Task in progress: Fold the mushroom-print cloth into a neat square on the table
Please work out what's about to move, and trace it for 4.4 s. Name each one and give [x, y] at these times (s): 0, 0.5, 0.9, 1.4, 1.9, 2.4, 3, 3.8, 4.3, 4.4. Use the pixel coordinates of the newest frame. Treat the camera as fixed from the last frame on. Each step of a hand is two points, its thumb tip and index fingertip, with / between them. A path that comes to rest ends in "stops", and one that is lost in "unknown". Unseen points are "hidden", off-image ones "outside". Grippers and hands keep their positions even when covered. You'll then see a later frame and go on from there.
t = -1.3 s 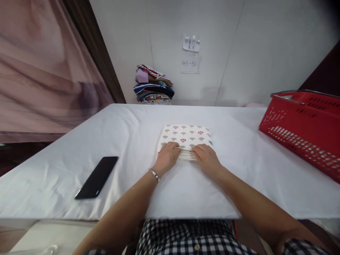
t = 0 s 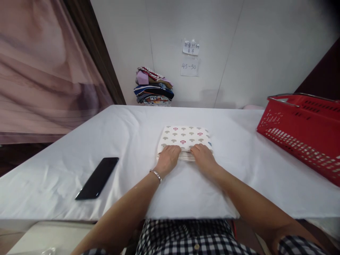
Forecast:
left hand: [177, 152]/[181, 153] [182, 153]/[183, 156] [182, 154]/[184, 155] [181, 151]/[182, 155] [181, 153]/[183, 155] [184, 154]/[185, 157] [184, 154]/[184, 156] [177, 154]/[181, 152] [182, 156]/[183, 157] [183, 156]/[184, 157]

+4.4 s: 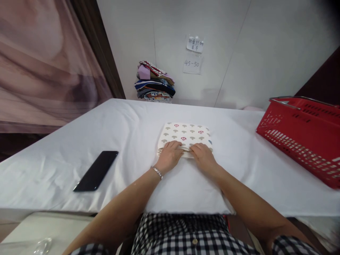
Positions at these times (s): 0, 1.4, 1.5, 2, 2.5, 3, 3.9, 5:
left hand: [183, 153]/[184, 154] [184, 154]/[184, 155] [183, 153]/[183, 156] [183, 151]/[184, 153] [183, 155]/[183, 156] [181, 152]/[183, 150] [182, 153]/[182, 155] [171, 148]/[176, 144]

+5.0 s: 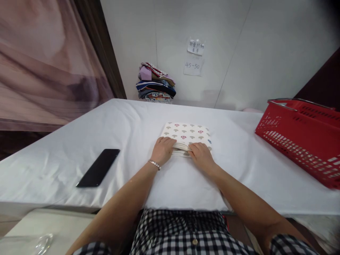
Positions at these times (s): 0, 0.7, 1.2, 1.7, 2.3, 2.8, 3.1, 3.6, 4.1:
left hand: [171, 147]/[177, 143] [165, 149]/[173, 142] [171, 151]/[178, 147] [174, 153]/[180, 145] [177, 149]/[178, 149] stops

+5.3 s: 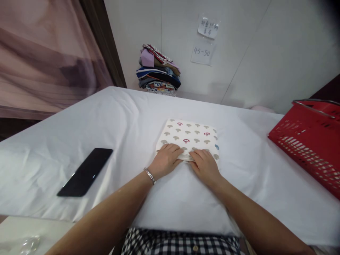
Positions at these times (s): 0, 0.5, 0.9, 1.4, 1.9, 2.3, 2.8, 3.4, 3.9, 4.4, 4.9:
left hand: [182, 159]/[185, 152] [182, 158]/[182, 156] [181, 158]/[181, 157] [180, 159]/[181, 156] [181, 160]/[181, 157] [180, 159]/[181, 155] [180, 159]/[180, 156] [180, 159]/[181, 155] [180, 158]/[182, 155] [180, 159]/[181, 155] [179, 155]/[180, 152]
right hand: [192, 160]/[188, 155] [193, 163]/[188, 155] [202, 168]/[201, 154] [186, 148]/[185, 137] [183, 142]/[181, 134] [171, 137]/[171, 127] [163, 133]/[163, 126] [179, 133]/[178, 124] [193, 134]/[193, 126] [200, 134]/[202, 127] [197, 145]/[197, 139]

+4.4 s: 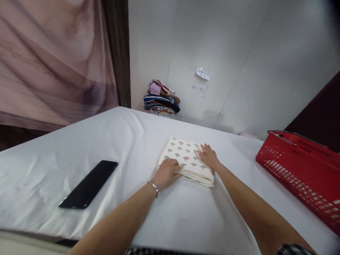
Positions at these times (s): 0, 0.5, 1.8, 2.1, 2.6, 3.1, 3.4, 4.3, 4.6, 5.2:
left hand: [182, 174]/[183, 171] [181, 170]/[182, 168] [180, 152]/[176, 145] [179, 154]/[175, 146] [172, 149]/[166, 144] [172, 148]/[164, 151] [177, 150]/[167, 151] [178, 157]/[169, 149] stops
right hand: [199, 153]/[200, 147] [196, 163]/[196, 158] [196, 163]/[196, 159] [196, 163]/[196, 158] [205, 158]/[205, 153] [208, 159]/[214, 154] [213, 155]/[216, 151] [212, 162]/[215, 155] [212, 163]/[215, 156] [197, 154]/[200, 148]

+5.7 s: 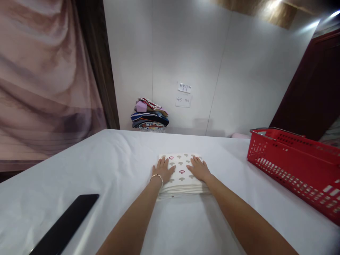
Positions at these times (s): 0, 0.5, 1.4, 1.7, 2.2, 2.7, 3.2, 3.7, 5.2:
left hand: [176, 166]/[171, 158] [174, 167]/[168, 159] [174, 163]/[169, 156] [167, 171]/[162, 164] [164, 179]/[157, 181] [166, 189]/[165, 187] [164, 184]/[163, 189] [162, 187]/[168, 187] [164, 186]/[167, 191]

